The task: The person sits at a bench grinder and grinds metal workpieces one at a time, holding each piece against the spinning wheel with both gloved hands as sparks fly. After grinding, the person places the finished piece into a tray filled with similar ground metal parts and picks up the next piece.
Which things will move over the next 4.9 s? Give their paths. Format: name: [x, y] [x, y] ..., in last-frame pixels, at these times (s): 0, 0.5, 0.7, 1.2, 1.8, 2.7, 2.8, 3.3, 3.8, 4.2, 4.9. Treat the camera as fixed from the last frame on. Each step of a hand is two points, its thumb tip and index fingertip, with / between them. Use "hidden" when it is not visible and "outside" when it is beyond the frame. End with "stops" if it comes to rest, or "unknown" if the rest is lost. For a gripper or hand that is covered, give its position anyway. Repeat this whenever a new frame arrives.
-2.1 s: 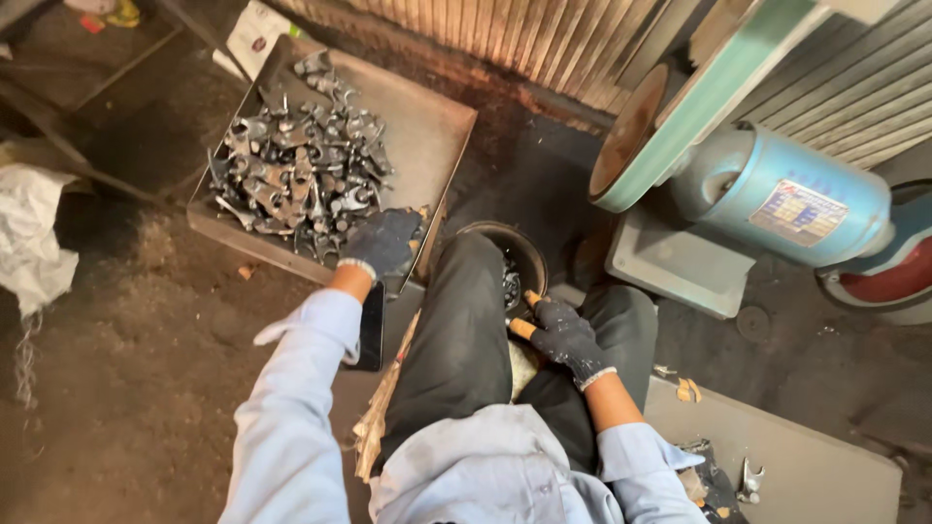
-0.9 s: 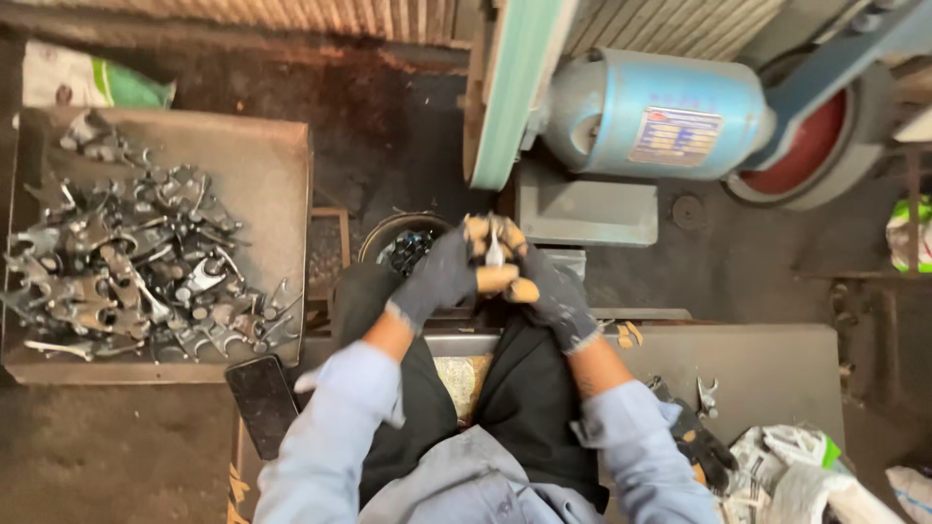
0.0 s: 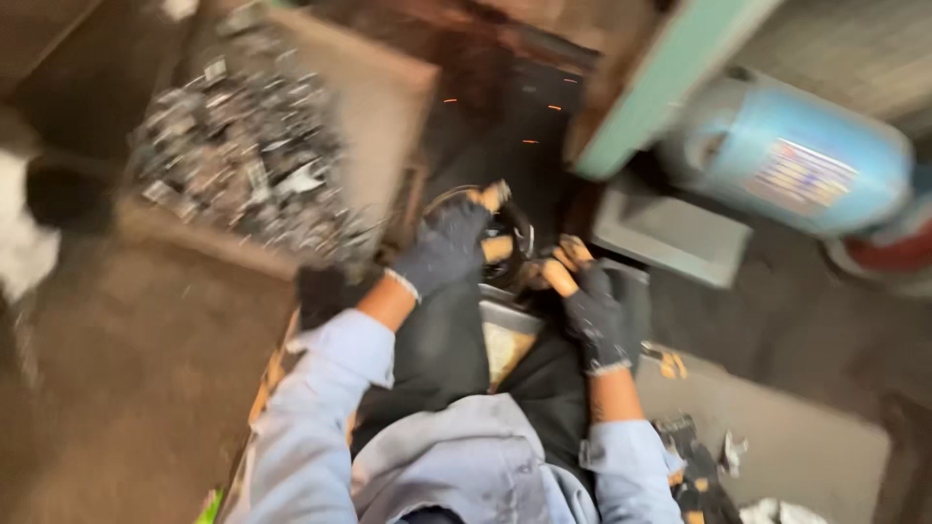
metal shift fork: [378, 204] [391, 182] [506, 241] [576, 270] [578, 209] hidden hidden hidden hidden hidden hidden
metal shift fork: [352, 253] [352, 253] [352, 253] [352, 253] [352, 253] [438, 226] [516, 262] [559, 274] [570, 211] [580, 236] hidden
left hand: [498, 243]/[491, 189] [395, 185]/[386, 174] [500, 242]/[497, 222] [573, 310]/[578, 262] [578, 210]/[589, 213] [446, 236]/[439, 213] [503, 247]/[503, 225] [551, 303]/[564, 256] [572, 221]/[583, 217] [576, 269]/[590, 221] [355, 201]/[349, 183]
right hand: [549, 265]/[566, 238] [490, 286]/[503, 254] [514, 271]/[507, 245] [580, 291]/[588, 250] [566, 233]/[569, 208] [490, 295]/[508, 247] [501, 291]/[519, 244] [542, 288]/[541, 274] [549, 225]/[553, 209] [562, 263]/[588, 210] [492, 301]/[511, 264]

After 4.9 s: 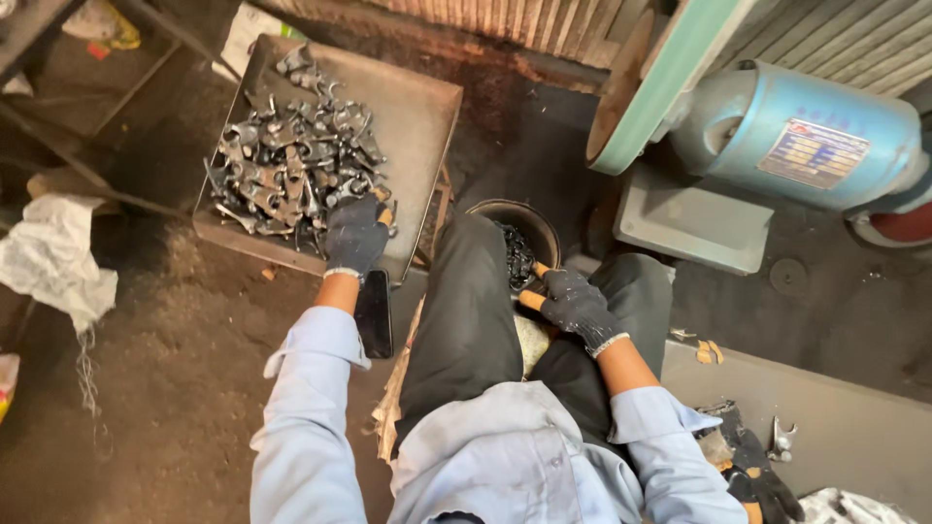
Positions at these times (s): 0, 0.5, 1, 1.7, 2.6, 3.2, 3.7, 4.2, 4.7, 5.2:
metal shift fork: hidden [554, 244] [600, 269] [594, 212] hidden hidden hidden hidden hidden hidden
metal shift fork: hidden hidden hidden hidden hidden [588, 269] [596, 208] [587, 229] hidden hidden
metal shift fork: hidden [387, 238] [387, 238] [387, 238] [387, 238] [387, 238] [387, 238] [387, 238] [399, 211] [583, 270]
left hand: [390, 214]/[383, 199] [547, 247]/[547, 223] [586, 299]/[600, 257] [597, 205]/[605, 212] [395, 208]/[390, 199] [590, 318]/[591, 263] [600, 226]/[616, 209] [581, 252]/[588, 206] [394, 229]/[392, 216] [562, 303]/[564, 256]
right hand: [522, 298]/[538, 264] [549, 274]/[550, 249] [578, 291]/[622, 256] [575, 221]/[580, 203] [523, 294]/[536, 261] [585, 287]/[572, 288] [582, 212]/[589, 190] [581, 257]/[613, 213] [522, 300]/[537, 265] [566, 286]/[561, 274]

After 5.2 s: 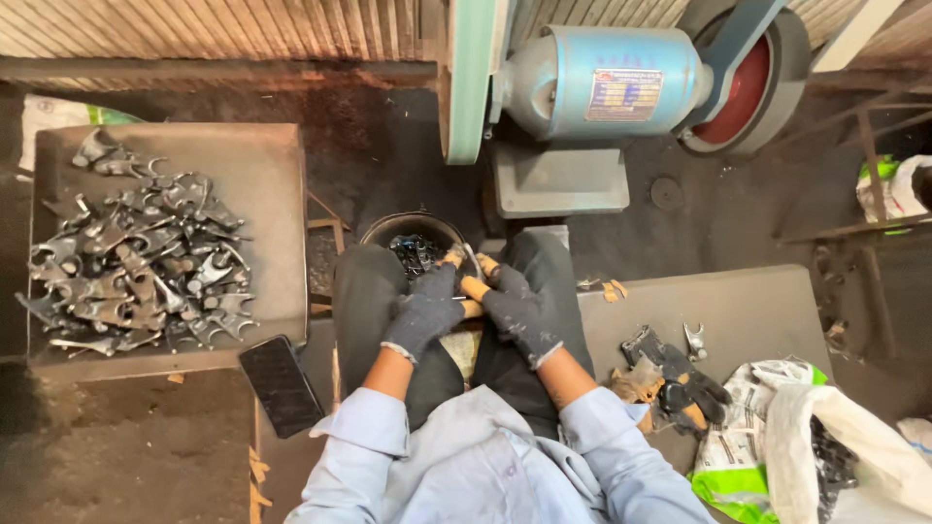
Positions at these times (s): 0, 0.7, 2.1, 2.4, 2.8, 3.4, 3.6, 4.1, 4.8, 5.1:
metal shift fork: [472, 262] [467, 194] hidden hidden hidden hidden hidden hidden hidden hidden
metal shift fork: hidden hidden [330, 236] [453, 277] [481, 259] [468, 197] [478, 212] hidden hidden hidden
metal shift fork: hidden hidden hidden hidden hidden hidden hidden hidden [471, 260] [478, 236]
left hand: [468, 297]/[455, 253] [459, 190]/[480, 194] [314, 250]/[312, 242] [446, 275]/[444, 252] [490, 293]/[484, 244] [469, 201]/[480, 198] [483, 229]/[488, 195] [267, 217]/[261, 212] [475, 292]/[460, 260] [483, 262]/[479, 225]
right hand: [463, 282]/[457, 271] [458, 220]/[451, 211] [428, 286]/[419, 263] [459, 287]/[444, 274] [485, 285]/[494, 232] [463, 204]/[458, 200] [464, 236]/[474, 191] [446, 289]/[448, 257] [462, 272]/[465, 251] [480, 264]/[486, 214]

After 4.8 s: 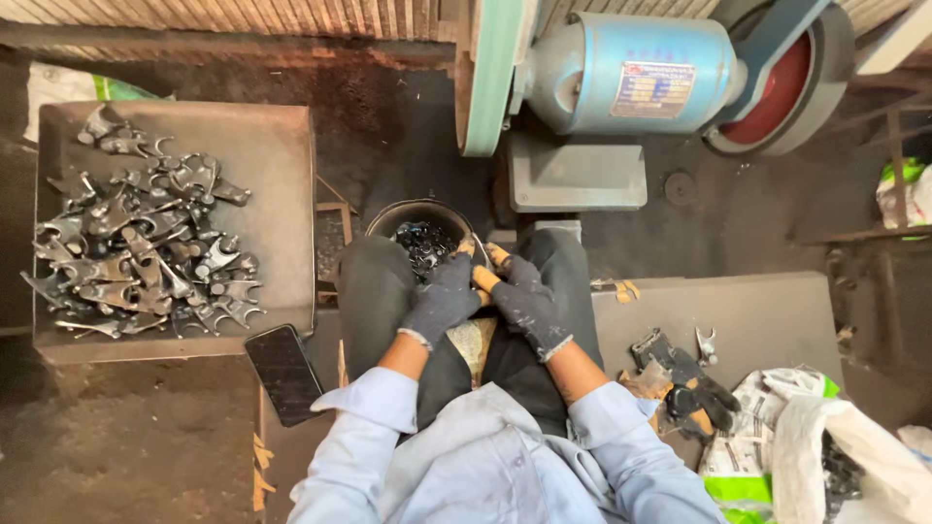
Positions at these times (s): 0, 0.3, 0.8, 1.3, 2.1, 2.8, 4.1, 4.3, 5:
metal shift fork: [482, 255] [491, 232] [479, 186] hidden hidden hidden hidden hidden hidden
metal shift fork: hidden hidden hidden hidden [487, 260] [497, 210] hidden hidden hidden
left hand: [485, 287]/[470, 253] [495, 259]/[492, 220] [483, 195]/[492, 188] [291, 191]/[286, 187] [495, 307]/[478, 246] [506, 241]/[504, 210] [235, 232]/[236, 226] [233, 219]/[234, 220] [454, 269]/[432, 231]
right hand: [473, 268]/[476, 246] [493, 262]/[500, 209] [471, 199]/[469, 187] [469, 263]/[475, 233] [477, 279]/[477, 265] [496, 234]/[492, 195] [437, 295]/[445, 259] [436, 297]/[442, 262] [460, 252]/[451, 230]

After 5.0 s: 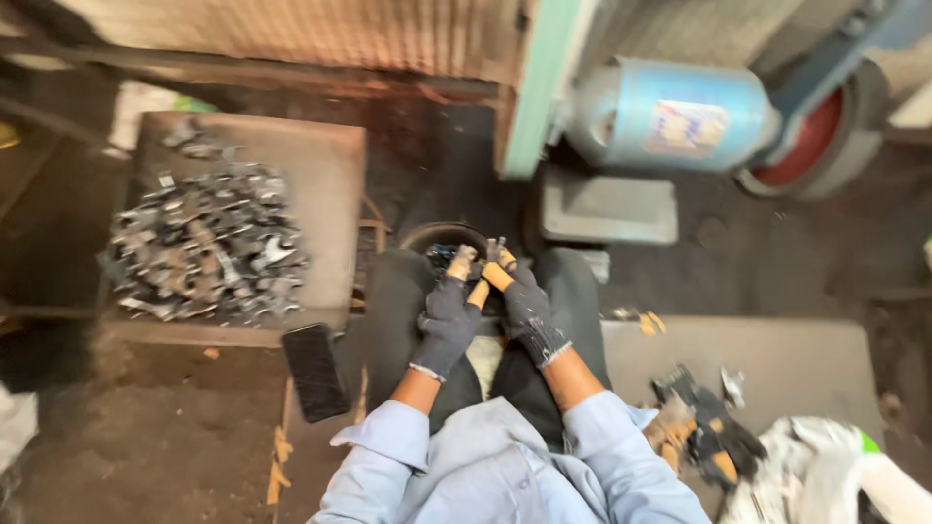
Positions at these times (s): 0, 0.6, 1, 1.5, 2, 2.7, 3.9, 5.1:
metal shift fork: [488, 256] [523, 275] [516, 216] [528, 245] hidden hidden hidden hidden
metal shift fork: hidden hidden hidden hidden hidden [513, 271] [488, 237] hidden
left hand: [482, 286]/[465, 248] [525, 306]/[524, 256] [522, 221]/[530, 208] [537, 263]/[538, 216] [302, 213]/[302, 207] [509, 303]/[502, 265] [479, 255]/[472, 208] [498, 293]/[485, 262]
right hand: [489, 270]/[482, 250] [525, 301]/[551, 252] [515, 219]/[504, 214] [521, 277]/[527, 219] [466, 307]/[473, 276] [501, 280]/[509, 261] [518, 255]/[525, 236] [497, 284]/[479, 277]

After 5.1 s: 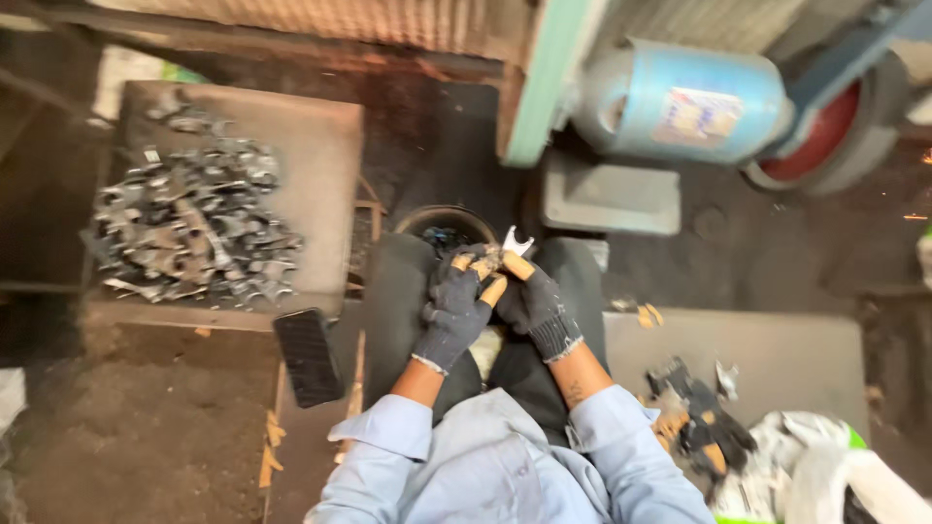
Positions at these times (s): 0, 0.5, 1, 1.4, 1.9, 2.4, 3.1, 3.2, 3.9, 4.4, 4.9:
metal shift fork: [511, 247] [529, 274] [517, 204] [523, 213] hidden hidden hidden hidden hidden hidden hidden
metal shift fork: hidden hidden hidden hidden hidden [309, 198] [467, 229] [491, 242] [519, 194] [534, 224] hidden
left hand: [499, 281]/[485, 249] [535, 309]/[535, 255] [520, 199]/[532, 198] [523, 229]/[523, 189] [285, 223]/[285, 201] [294, 204]/[294, 186] [458, 233]/[449, 214] [486, 257]/[477, 227] [522, 192]/[535, 193] [540, 240]/[544, 206] [308, 236]/[310, 224]
right hand: [497, 273]/[479, 264] [510, 296]/[512, 299] [500, 220]/[498, 204] [515, 233]/[521, 204] [476, 300]/[485, 264] [470, 304]/[482, 270] [475, 256]/[475, 227] [492, 263]/[486, 240] [507, 217]/[503, 196] [520, 257]/[539, 192] [470, 290]/[480, 258]

